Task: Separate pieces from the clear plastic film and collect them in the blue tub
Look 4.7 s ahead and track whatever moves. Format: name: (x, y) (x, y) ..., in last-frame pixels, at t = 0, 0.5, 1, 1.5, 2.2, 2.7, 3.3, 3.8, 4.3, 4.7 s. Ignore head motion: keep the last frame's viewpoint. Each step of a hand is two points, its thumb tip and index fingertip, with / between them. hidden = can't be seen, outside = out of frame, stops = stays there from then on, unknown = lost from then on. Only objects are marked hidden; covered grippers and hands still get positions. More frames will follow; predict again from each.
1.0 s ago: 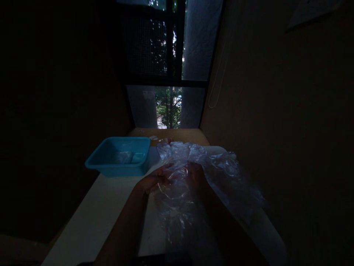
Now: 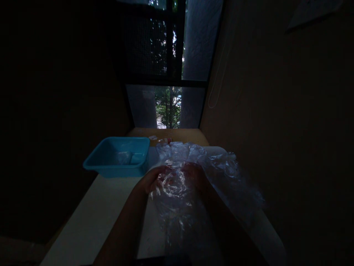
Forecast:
left hand: (166, 168)/(171, 168) (164, 178)/(171, 166) (166, 176)/(170, 166) (168, 172)/(167, 172) (168, 172)/(169, 173) (163, 166)/(172, 168) (163, 165)/(171, 165) (164, 173)/(171, 167) (169, 174)/(170, 165) (163, 165)/(168, 167)

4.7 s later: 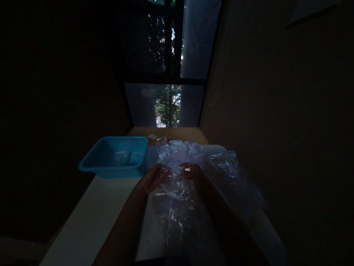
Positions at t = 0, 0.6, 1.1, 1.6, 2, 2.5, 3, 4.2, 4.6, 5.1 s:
clear plastic film piece: (174, 185) (175, 185) (175, 186) (173, 185) (174, 185) (175, 183) (175, 180) (174, 178) stops
left hand: (162, 165)/(167, 167) (165, 168)/(169, 167) (165, 169)/(169, 166) (163, 166)/(168, 164) (164, 167)/(169, 165) (163, 169)/(166, 164) (163, 170)/(162, 166) (159, 163)/(162, 159) (153, 158)/(161, 161) (159, 163)/(162, 163)
right hand: (182, 173)/(182, 172) (187, 164)/(183, 164) (185, 166)/(186, 173) (189, 165)/(183, 163) (186, 170)/(182, 167) (188, 168)/(184, 164) (187, 169)/(184, 161) (186, 171)/(183, 172) (188, 168)/(179, 167) (189, 170)/(180, 165)

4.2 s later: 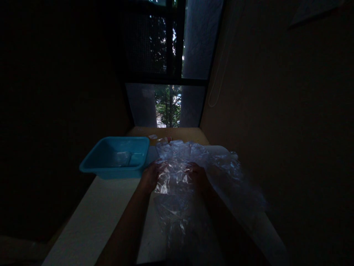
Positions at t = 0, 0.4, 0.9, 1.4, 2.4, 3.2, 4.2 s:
left hand: (160, 164)/(163, 160) (154, 159)/(162, 161) (160, 164)/(164, 164) stops
right hand: (188, 172)/(184, 173) (189, 170)/(181, 168) (190, 171)/(181, 166) (189, 166)/(187, 161) (192, 169)/(185, 166) (192, 162)/(190, 160) (190, 164)/(188, 166)

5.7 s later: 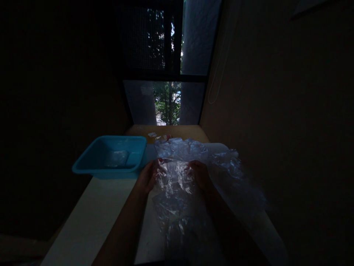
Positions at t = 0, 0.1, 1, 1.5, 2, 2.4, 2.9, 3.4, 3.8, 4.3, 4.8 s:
left hand: (155, 161)/(162, 160) (156, 161)/(162, 160) (156, 164)/(168, 163) (155, 160)/(165, 162) (168, 171)/(170, 168) (167, 170)/(170, 167) (167, 170)/(169, 167) (166, 168)/(167, 165) (167, 169)/(168, 166) (164, 168)/(166, 166) (164, 168)/(166, 164)
right hand: (189, 164)/(187, 168) (189, 164)/(187, 168) (182, 174)/(181, 177) (186, 165)/(187, 170) (188, 164)/(187, 171) (187, 164)/(189, 171) (187, 164)/(188, 171) (186, 166)/(188, 173) (187, 163)/(190, 171) (187, 167)/(184, 165) (189, 165)/(185, 164)

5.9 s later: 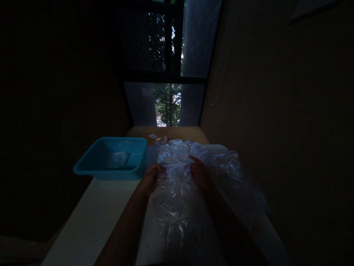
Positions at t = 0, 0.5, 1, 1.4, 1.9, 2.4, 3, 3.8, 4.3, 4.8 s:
clear plastic film piece: (175, 174) (175, 171) (176, 172) (177, 170) (177, 169) (175, 169) (173, 188) stops
left hand: (162, 170)/(159, 171) (161, 164)/(166, 164) (167, 169)/(167, 168) (167, 169)/(166, 167) (166, 169)/(166, 167) (159, 168)/(164, 166) (171, 180)/(175, 176) (166, 168)/(168, 167) (168, 170)/(171, 167) (169, 172)/(172, 167)

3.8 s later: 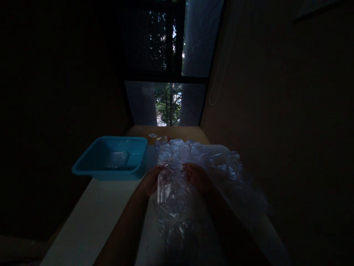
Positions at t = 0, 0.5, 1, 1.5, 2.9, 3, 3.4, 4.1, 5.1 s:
left hand: (166, 168)/(169, 167) (168, 170)/(171, 167) (169, 172)/(173, 167) (167, 172)/(170, 171) (166, 170)/(173, 170) (166, 170)/(173, 170) (169, 172)/(173, 170) (171, 176)/(174, 172) (171, 172)/(176, 172)
right hand: (187, 168)/(184, 166) (187, 167)/(184, 163) (181, 172)/(181, 164) (180, 177)/(179, 177) (180, 177)/(179, 181) (180, 178)/(180, 181) (177, 176)/(178, 178) (177, 176)/(179, 178) (181, 171)/(183, 174)

